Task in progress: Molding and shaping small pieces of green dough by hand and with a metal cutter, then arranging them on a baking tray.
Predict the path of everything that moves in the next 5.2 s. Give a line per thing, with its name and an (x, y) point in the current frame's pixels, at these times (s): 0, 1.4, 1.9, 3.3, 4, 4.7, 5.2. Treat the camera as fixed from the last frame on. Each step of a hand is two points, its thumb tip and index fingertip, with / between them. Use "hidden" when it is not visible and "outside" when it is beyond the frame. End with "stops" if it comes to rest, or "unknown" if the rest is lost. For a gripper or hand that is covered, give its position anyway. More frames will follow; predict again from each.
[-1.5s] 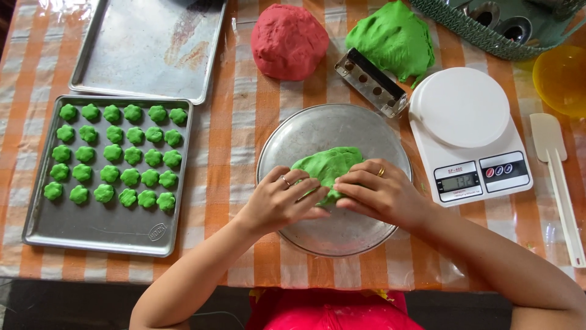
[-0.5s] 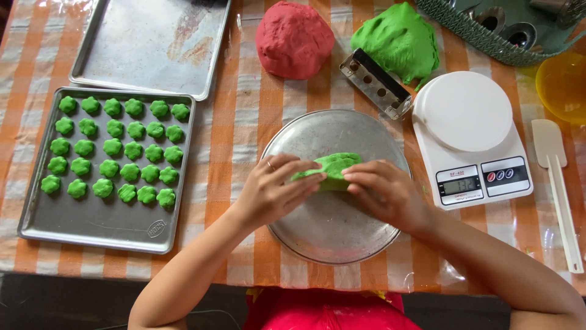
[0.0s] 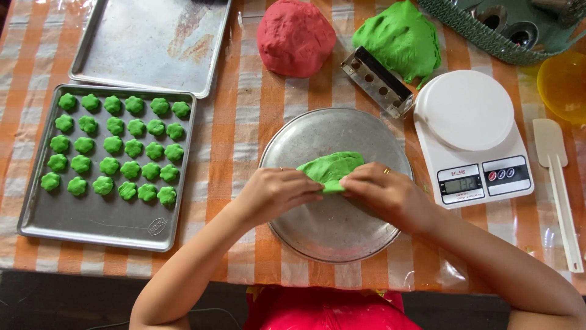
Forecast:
round metal plate: (336, 185) (336, 185) (336, 185) (337, 182) (339, 200) stops
left hand: (318, 195)/(320, 190) (326, 191)/(330, 181) (323, 197)/(327, 185) (313, 177)/(323, 154) (321, 205)/(325, 165) (318, 183)/(315, 149) (315, 188)/(315, 161)
right hand: (350, 192)/(342, 185) (345, 192)/(345, 182) (349, 193)/(346, 177) (348, 176)/(344, 149) (354, 196)/(342, 166) (336, 181)/(338, 149) (356, 180)/(348, 168)

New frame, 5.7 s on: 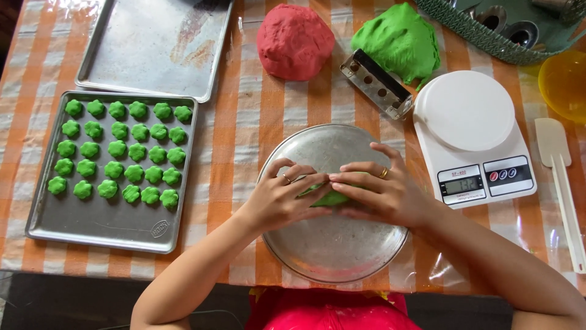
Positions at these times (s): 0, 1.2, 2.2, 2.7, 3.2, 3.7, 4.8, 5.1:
small piece of green dough: (331, 193) (338, 187) (330, 216) (332, 213) (330, 216) (330, 218) (339, 200) (340, 198)
left hand: (334, 208)/(329, 187) (333, 205)/(337, 172) (332, 197)/(334, 166) (334, 197)/(334, 179) (328, 193)/(324, 191) (320, 226)/(324, 208) (335, 239)/(327, 224) (336, 233)/(335, 229)
right hand: (336, 208)/(334, 187) (354, 195)/(354, 172) (345, 199)/(327, 193) (342, 197)/(338, 181) (347, 202)/(338, 192) (340, 246)/(344, 207) (357, 232)/(343, 227) (344, 236)/(338, 221)

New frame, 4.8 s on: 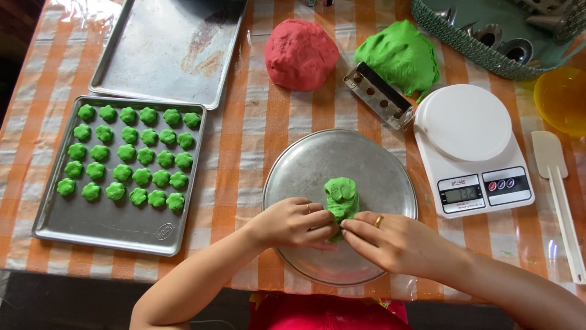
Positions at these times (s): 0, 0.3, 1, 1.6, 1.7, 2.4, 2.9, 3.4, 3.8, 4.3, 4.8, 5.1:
small piece of green dough: (342, 205) (343, 203) (344, 200) (343, 187) (344, 183) (345, 180) (348, 172) (349, 169) (348, 161) (348, 167) (348, 192) (348, 192)
round metal plate: (340, 207) (340, 207) (340, 207) (340, 197) stops
left hand: (338, 243)/(330, 228) (339, 237)/(337, 233) (341, 230)/(336, 213) (336, 206)/(337, 201) (343, 212)/(338, 196) (342, 205)/(337, 188) (344, 187)/(342, 165) (341, 168)/(331, 154) (340, 188)/(331, 145) (330, 166)/(328, 140) (338, 211)/(338, 175) (339, 194)/(340, 187)
right hand: (359, 237)/(345, 231) (346, 241)/(341, 226) (367, 227)/(353, 217) (355, 207)/(347, 203) (353, 202)/(345, 198) (352, 201)/(347, 189) (351, 184)/(350, 158) (336, 192)/(343, 147) (340, 186)/(353, 123) (350, 191)/(357, 137) (350, 210)/(348, 175) (349, 199)/(349, 188)

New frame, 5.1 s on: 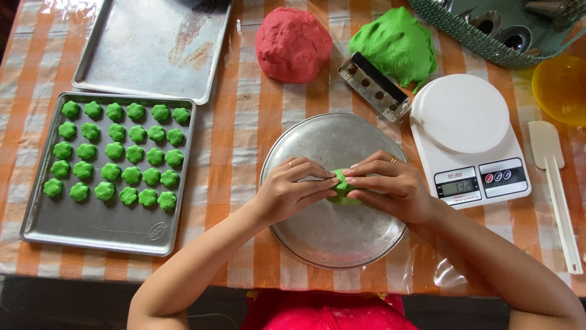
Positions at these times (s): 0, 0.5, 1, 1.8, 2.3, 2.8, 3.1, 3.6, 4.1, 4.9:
small piece of green dough: (343, 187) (345, 186) (345, 185) (336, 206) (324, 206) (336, 193) (335, 197) (334, 198) (334, 195) (336, 181)
left hand: (334, 189)/(335, 182) (334, 194)/(338, 190) (330, 187)/(330, 184) (324, 201)/(332, 207) (329, 225)/(324, 190) (335, 210)/(330, 183) (337, 219)/(328, 184) (337, 227)/(330, 178) (333, 222)/(332, 174) (320, 181)/(337, 161)
right hand: (345, 194)/(345, 183) (353, 193)/(348, 188) (356, 188)/(359, 181) (338, 246)/(336, 192) (336, 238)/(329, 201) (340, 215)/(347, 175) (343, 204)/(345, 200) (345, 215)/(345, 196) (356, 199)/(352, 178) (343, 205)/(344, 180)

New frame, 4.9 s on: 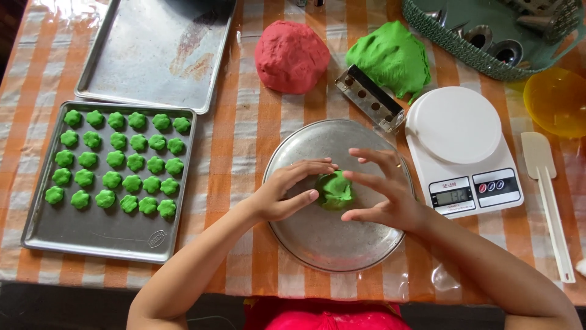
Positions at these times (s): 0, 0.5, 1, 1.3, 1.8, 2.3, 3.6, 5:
left hand: (318, 191)/(335, 170) (321, 201)/(335, 168) (321, 204)/(338, 168) (320, 205)/(337, 169) (315, 213)/(331, 163) (335, 212)/(331, 171) (327, 218)/(331, 173) (325, 222)/(334, 181)
right hand: (341, 213)/(341, 189) (344, 206)/(347, 189) (341, 210)/(337, 206) (344, 212)/(341, 206) (331, 218)/(333, 184) (338, 210)/(339, 172) (348, 198)/(354, 185) (350, 201)/(350, 197)

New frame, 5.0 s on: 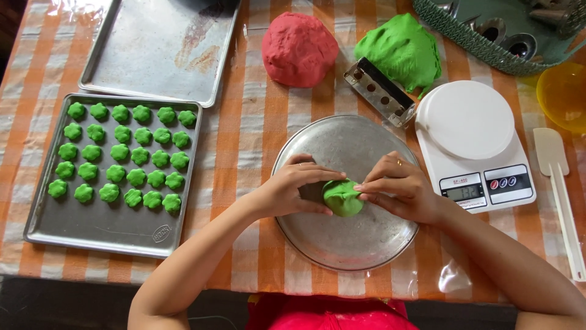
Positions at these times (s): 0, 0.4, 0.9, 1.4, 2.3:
small piece of green dough: (343, 197) (345, 197) (347, 206) stops
left hand: (332, 219)/(342, 177) (332, 217)/(344, 177) (353, 237)/(334, 179) (342, 244)/(341, 173) (345, 216)/(343, 197)
right hand: (359, 197)/(358, 193) (368, 190)/(366, 189) (357, 217)/(346, 182) (338, 227)/(354, 188) (347, 210)/(354, 200)

